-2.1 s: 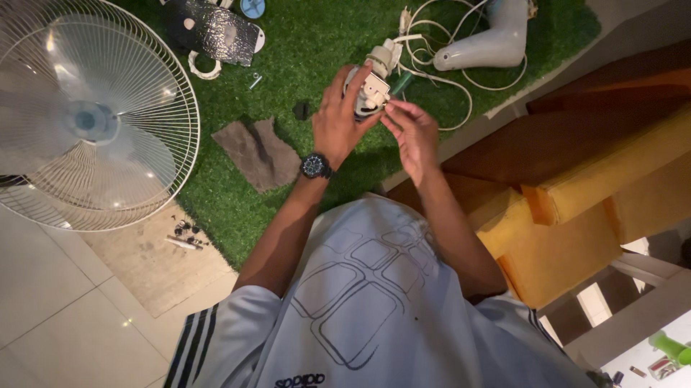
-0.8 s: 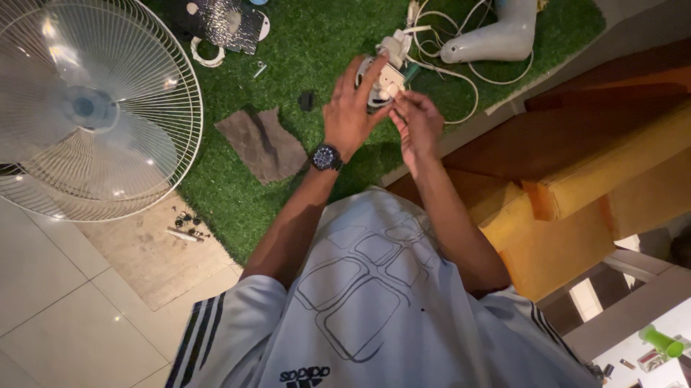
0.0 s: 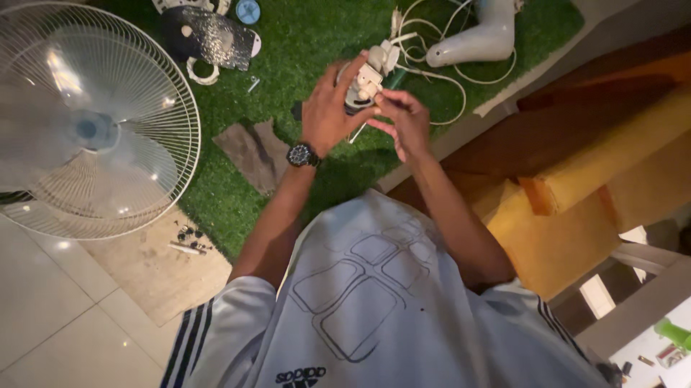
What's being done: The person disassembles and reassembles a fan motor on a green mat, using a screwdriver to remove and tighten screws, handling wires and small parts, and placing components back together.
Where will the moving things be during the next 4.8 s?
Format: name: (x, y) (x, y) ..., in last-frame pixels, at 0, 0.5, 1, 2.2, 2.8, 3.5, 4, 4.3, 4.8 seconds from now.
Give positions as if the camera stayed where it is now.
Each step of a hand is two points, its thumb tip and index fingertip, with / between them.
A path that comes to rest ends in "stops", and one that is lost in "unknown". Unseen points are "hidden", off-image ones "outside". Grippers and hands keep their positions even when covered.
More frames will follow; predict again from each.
green-handled screwdriver: (393, 82) (393, 82) (393, 82) (389, 99) (444, 74) (426, 69) (425, 69) (423, 64) (409, 69)
left hand: (376, 115)/(361, 57) (375, 83)/(380, 62) (378, 88)/(378, 46) (372, 66)/(367, 51) stops
right hand: (381, 98)/(379, 92) (386, 98)/(383, 93) (383, 101)/(383, 94) (389, 83)/(412, 70) (453, 74)/(498, 35) (433, 74)/(466, 32) (430, 72)/(462, 33) (429, 69)/(463, 30) (399, 77)/(426, 37)

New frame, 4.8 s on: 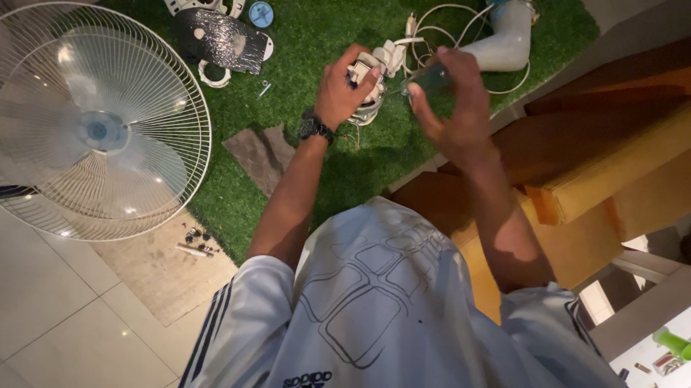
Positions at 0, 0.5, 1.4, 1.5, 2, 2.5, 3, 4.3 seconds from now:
green-handled screwdriver: (421, 82) hidden hidden hidden hidden hidden (396, 78) hidden
left hand: (379, 69)/(374, 61) (385, 74)/(377, 59) (388, 75)/(379, 65) (387, 77)/(377, 64) (385, 76)/(375, 57) (385, 78)/(378, 62) (364, 70)/(357, 57) (373, 77)/(362, 61)
right hand: (410, 88)/(440, 51) (393, 101)/(398, 56) (400, 95)/(414, 62) (394, 92)/(411, 51) (393, 99)/(392, 50) (404, 96)/(417, 44) (400, 89)/(405, 53) (371, 89)/(392, 42)

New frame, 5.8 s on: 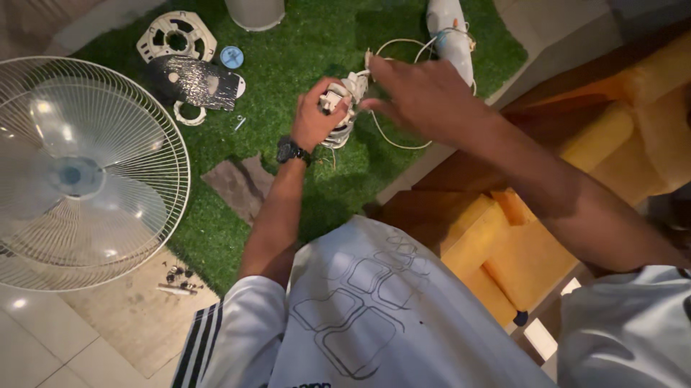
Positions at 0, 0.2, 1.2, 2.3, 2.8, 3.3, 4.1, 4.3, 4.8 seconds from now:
fan motor with white gearbox: (338, 110) (336, 111) (336, 111) (350, 108) (346, 106) (341, 110) (332, 116) (329, 119) (343, 139)
green-handled screwdriver: hidden (364, 103) (378, 88) (372, 102) (368, 98) (362, 101) (384, 114) (395, 123) (369, 134)
left hand: (349, 102)/(343, 86) (347, 103)/(341, 86) (347, 99)/(340, 85) (363, 109)/(351, 103) (360, 106)/(346, 96) (353, 110)/(340, 86) (343, 116)/(335, 93) (342, 127)/(328, 94) (359, 150)/(343, 117)
right hand: (369, 107)/(376, 60) (371, 107)/(376, 67) (371, 101)/(377, 58) (409, 122)/(399, 108) (389, 118)/(401, 105) (403, 123)/(416, 123) (402, 128)/(423, 112) (413, 138)/(421, 144) (368, 145)/(363, 138)

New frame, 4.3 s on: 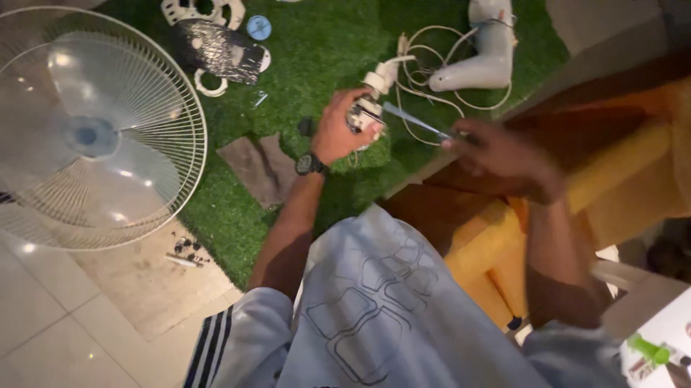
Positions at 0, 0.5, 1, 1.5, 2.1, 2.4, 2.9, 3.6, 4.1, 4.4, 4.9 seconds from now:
fan motor with white gearbox: (365, 115) (377, 138) (373, 130) (369, 130) (366, 125) (371, 119) (372, 115) (366, 117) (359, 116) (365, 117) (367, 121)
green-handled screwdriver: (443, 134) (407, 142) (403, 139) (402, 135) (397, 122) (399, 116) (399, 120) (400, 119) (405, 97) stops
left hand: (377, 126)/(367, 89) (392, 151)/(381, 116) (373, 127)/(370, 104) (360, 114)/(366, 104) (357, 109)/(361, 99) (360, 101)/(363, 95) (382, 105)/(375, 89) (368, 101)/(364, 93) (358, 98)/(361, 93) (365, 107)/(364, 100) (355, 142)/(346, 114)
right hand: (450, 146)/(455, 152) (399, 146)/(393, 138) (394, 136)/(389, 133) (391, 133)/(389, 126) (385, 120)/(386, 127) (388, 113)/(387, 121) (394, 111)/(387, 117) (405, 114)/(388, 118) (399, 123)/(413, 108) (372, 118)/(373, 101) (365, 116)/(375, 105)

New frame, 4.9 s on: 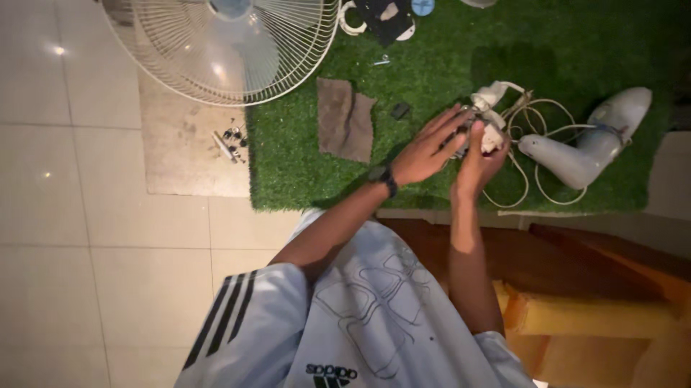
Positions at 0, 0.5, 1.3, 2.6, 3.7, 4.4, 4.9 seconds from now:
fan motor with white gearbox: (479, 131) (463, 131) (476, 130) (497, 137) (500, 130) (501, 125) (484, 113)
left hand: (460, 140)/(468, 113) (254, 165)/(253, 163) (305, 144)/(305, 138) (486, 110)/(491, 108) (482, 108)/(487, 108) (468, 101)/(477, 102) (355, 147)/(362, 143)
right hand: (480, 126)/(491, 124) (455, 130)/(484, 123) (464, 131)/(492, 122) (480, 139)/(515, 125) (507, 131)/(520, 124) (506, 132)/(523, 121) (501, 115)/(503, 112)

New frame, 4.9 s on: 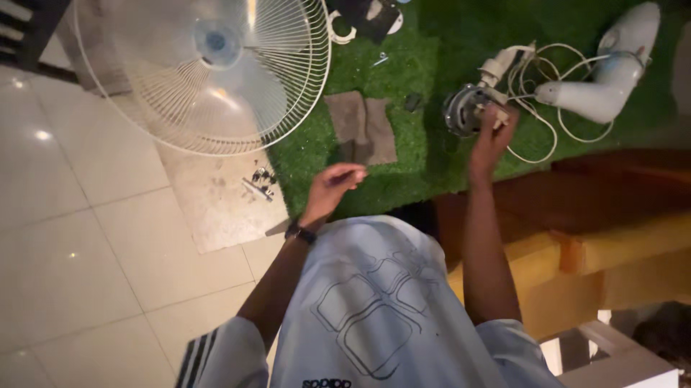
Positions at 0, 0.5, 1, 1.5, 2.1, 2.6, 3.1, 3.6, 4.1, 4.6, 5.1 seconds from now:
fan motor with white gearbox: (475, 111) (470, 106) (469, 108) (468, 102) (472, 97) (473, 84) (476, 83) (479, 82) (481, 78) stops
left hand: (357, 175)/(363, 168) (268, 208)/(260, 199) (273, 209)/(265, 198) (272, 201)/(268, 186) (238, 186)/(245, 190) (257, 188)/(248, 176) (257, 187)/(243, 176) (248, 194)/(245, 193) (266, 197)/(258, 189) (276, 192)/(270, 175) (275, 190)/(268, 179)
right hand: (493, 110)/(493, 106) (490, 104)/(491, 95) (488, 101)/(490, 92) (487, 97)/(494, 84) (494, 94)/(494, 84) (500, 84)/(523, 68) (502, 84)/(525, 67) (503, 82)/(528, 64) (507, 78)/(535, 68) (509, 76)/(536, 62) (508, 74)/(538, 62)

